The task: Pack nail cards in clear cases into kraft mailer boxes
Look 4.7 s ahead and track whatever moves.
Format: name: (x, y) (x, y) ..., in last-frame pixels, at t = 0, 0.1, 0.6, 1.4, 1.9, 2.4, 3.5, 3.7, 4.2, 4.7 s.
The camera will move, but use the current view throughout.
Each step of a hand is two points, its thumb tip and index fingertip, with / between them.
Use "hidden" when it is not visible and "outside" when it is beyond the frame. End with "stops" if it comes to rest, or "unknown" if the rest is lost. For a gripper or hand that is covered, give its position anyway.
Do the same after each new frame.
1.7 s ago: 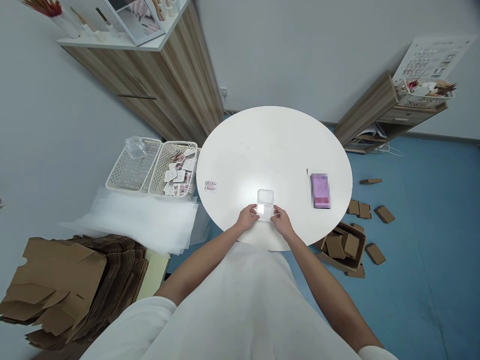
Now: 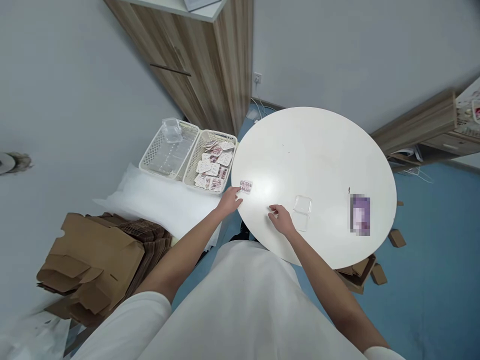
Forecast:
clear plastic hinged case: (301, 213) (301, 213) (301, 213) (301, 213) (301, 213) (301, 213) (301, 213) (302, 213) (305, 218) (316, 226)
card of pink press-on nails: (245, 187) (244, 187) (247, 188) (246, 188) (251, 195) (278, 215) (297, 219) (298, 219) (301, 224) (311, 232)
left hand: (242, 200)/(241, 190) (240, 195)/(240, 183) (240, 196)/(242, 179) (240, 196)/(241, 180) (245, 201)/(248, 186) (271, 221)/(277, 205) (293, 229)/(293, 211) (292, 227)/(293, 218) (293, 226)/(293, 217) (305, 234)/(304, 223)
right hand: (271, 215)/(270, 207) (263, 210)/(263, 202) (248, 197)/(255, 183) (250, 196)/(252, 183) (257, 205)/(259, 189) (283, 226)/(288, 210) (306, 232)/(306, 214) (308, 231)/(309, 214) (311, 234)/(312, 220) (329, 229)/(321, 222)

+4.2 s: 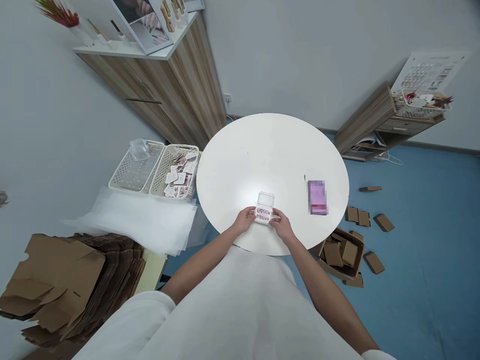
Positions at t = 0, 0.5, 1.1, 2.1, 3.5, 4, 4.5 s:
clear plastic hinged case: (264, 208) (269, 212) (272, 212) (275, 222) (209, 186) (208, 180) (207, 180)
card of pink press-on nails: (263, 215) (266, 220) (268, 221) (275, 224) (204, 185) hidden hidden
left hand: (255, 218)/(256, 210) (260, 221)/(261, 213) (261, 221)/(262, 214) (267, 224)/(266, 220) (206, 192)/(205, 189) (207, 187)/(203, 183) (207, 199)/(201, 191)
right hand: (270, 222)/(272, 210) (279, 212)/(275, 208) (284, 213)/(278, 209) (279, 221)/(281, 209) (214, 191)/(218, 187) (210, 186)/(217, 181) (212, 198)/(220, 190)

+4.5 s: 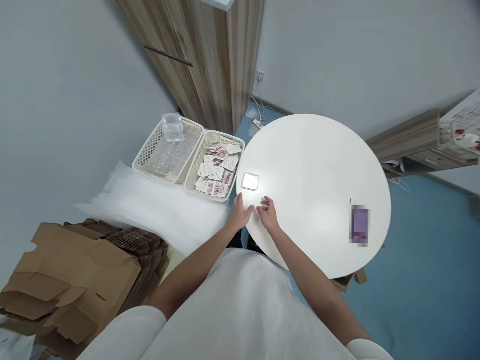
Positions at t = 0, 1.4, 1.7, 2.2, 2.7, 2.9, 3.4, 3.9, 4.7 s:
white foam wrap sheet: (163, 210) (163, 210) (163, 210) (168, 207) (161, 209) (161, 210) (162, 211) (167, 214) (288, 228)
left hand: (252, 206)/(242, 193) (208, 242)/(196, 226) (207, 243)/(196, 226) (196, 228)/(194, 222) (191, 216)/(196, 219) (191, 218)/(194, 222) (188, 222)/(193, 225) (193, 226)/(180, 217) (285, 233)/(271, 214)
right hand: (259, 207)/(265, 197) (204, 217)/(211, 200) (205, 210)/(207, 205) (197, 213)/(198, 210) (196, 222)/(196, 221) (195, 224)/(195, 223) (195, 221)/(199, 209) (210, 216)/(212, 212) (337, 243)/(337, 242)

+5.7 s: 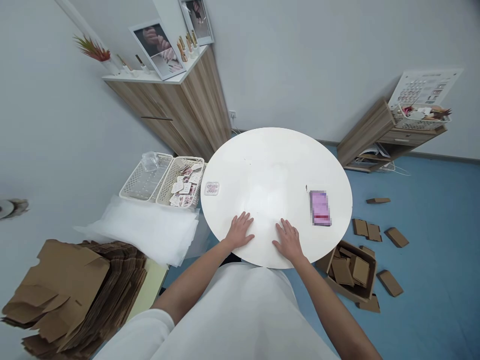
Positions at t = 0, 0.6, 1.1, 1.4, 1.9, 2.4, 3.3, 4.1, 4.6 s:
clear plastic hinged case: (212, 189) (212, 189) (212, 189) (212, 189) (210, 189) (239, 201) (266, 225) (258, 232) (258, 232)
card of pink press-on nails: (212, 189) (212, 189) (212, 189) (212, 189) (210, 189) (239, 202) (266, 226) (259, 232) (259, 232)
right hand: (276, 241)/(276, 226) (276, 232)/(278, 220) (256, 214)/(260, 204) (224, 202)/(229, 194) (213, 201)/(219, 190) (248, 217)/(250, 201) (274, 243)/(274, 229) (266, 256)/(268, 247) (276, 243)/(275, 244)

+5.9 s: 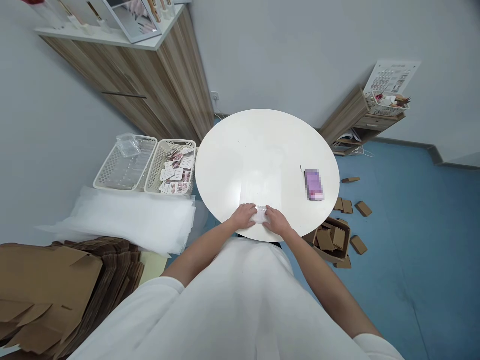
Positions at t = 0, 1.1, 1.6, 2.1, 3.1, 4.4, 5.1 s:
white foam wrap sheet: (261, 190) (258, 188) (256, 188) (257, 188) (257, 193) (255, 195) (252, 194)
left hand: (254, 224)/(257, 215) (256, 216)/(253, 210) (244, 204)/(243, 207) (251, 212)/(254, 199) (249, 206)/(250, 206) (254, 220)/(260, 208) (256, 222)/(262, 209)
right hand: (265, 224)/(265, 218) (266, 210)/(265, 210) (269, 202)/(266, 202) (266, 209)/(265, 202) (266, 207)/(265, 208) (271, 209)/(278, 204) (264, 206)/(260, 204)

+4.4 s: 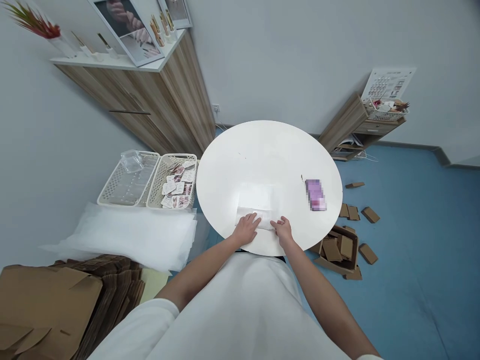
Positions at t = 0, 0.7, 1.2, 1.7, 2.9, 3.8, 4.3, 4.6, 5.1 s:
white foam wrap sheet: (256, 206) (252, 206) (252, 205) (246, 209) (252, 208) (256, 219) stops
left hand: (255, 233)/(261, 220) (257, 236)/(263, 222) (250, 233)/(241, 217) unknown
right hand: (273, 222)/(279, 216) (265, 219)/(261, 216) (263, 227)/(261, 213) (259, 230)/(255, 217) (260, 224)/(258, 217) (261, 235)/(258, 233) (260, 219)/(261, 218) (260, 219)/(264, 222) (269, 223)/(269, 221)

